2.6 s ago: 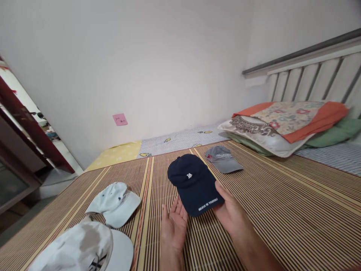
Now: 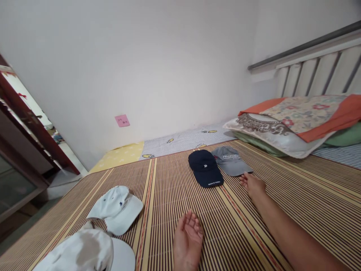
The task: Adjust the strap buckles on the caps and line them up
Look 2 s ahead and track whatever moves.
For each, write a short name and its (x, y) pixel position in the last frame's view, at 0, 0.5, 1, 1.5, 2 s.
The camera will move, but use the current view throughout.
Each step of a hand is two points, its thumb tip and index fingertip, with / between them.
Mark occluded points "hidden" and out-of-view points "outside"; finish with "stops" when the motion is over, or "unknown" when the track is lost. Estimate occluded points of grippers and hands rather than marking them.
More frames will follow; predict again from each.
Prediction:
right hand: (243, 171)/(242, 172) (244, 166)/(242, 167) (246, 167)/(245, 168) (230, 179)/(231, 180) (214, 181)/(214, 184)

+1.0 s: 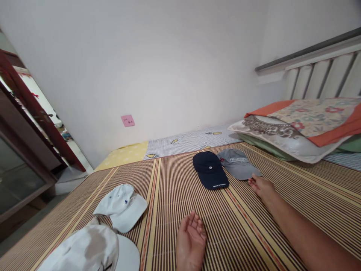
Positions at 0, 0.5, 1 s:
right hand: (252, 170)/(251, 171) (235, 181)/(236, 183) (219, 183)/(219, 186)

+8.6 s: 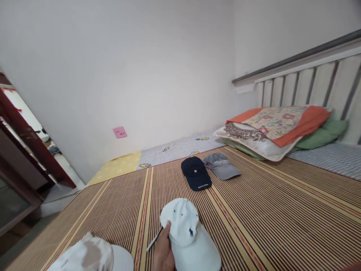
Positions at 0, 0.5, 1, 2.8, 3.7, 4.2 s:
white cap with polo logo: (188, 234) (189, 233) (190, 232) (191, 228) stops

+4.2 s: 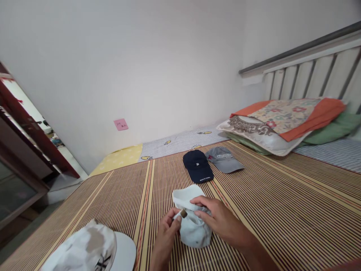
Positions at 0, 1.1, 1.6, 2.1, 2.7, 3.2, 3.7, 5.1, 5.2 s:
left hand: (182, 214)/(185, 219) (179, 221)/(182, 226) (177, 221)/(179, 228) (179, 221)/(180, 228) (180, 223)/(181, 231) (181, 221)/(183, 231) (180, 219)/(180, 228) (185, 220)/(182, 230) (186, 220)/(182, 231)
right hand: (196, 213)/(189, 205) (198, 219)/(197, 222) (195, 220)/(193, 225) (192, 221)/(196, 227) (195, 223)/(192, 226) (196, 223)/(190, 225) (193, 222)/(194, 224) (200, 224)/(196, 224) (199, 223)/(195, 224)

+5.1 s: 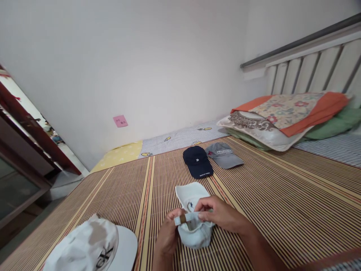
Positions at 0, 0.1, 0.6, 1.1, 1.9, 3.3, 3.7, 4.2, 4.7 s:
left hand: (185, 214)/(182, 223) (185, 214)/(182, 224) (188, 212)/(186, 224) (169, 201)/(187, 215) (188, 220)/(185, 213) (187, 218)/(186, 214) (191, 220)/(190, 220) (190, 218)/(188, 222) (171, 204)/(188, 213)
right hand: (200, 218)/(196, 218) (198, 216)/(195, 217) (191, 218)/(191, 218) (203, 219)/(202, 218) (202, 212)/(201, 211) (198, 213)/(199, 215) (197, 217)/(197, 218) stops

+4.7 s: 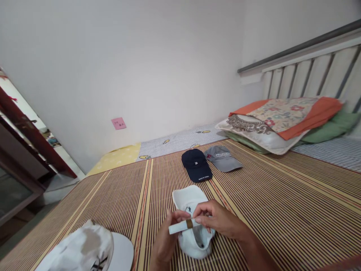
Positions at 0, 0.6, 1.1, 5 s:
left hand: (169, 209)/(187, 219) (188, 224)/(186, 231) (185, 223)/(184, 231) unknown
right hand: (196, 221)/(194, 223) (196, 216)/(198, 219) (204, 219)/(201, 217) (210, 186)/(195, 187)

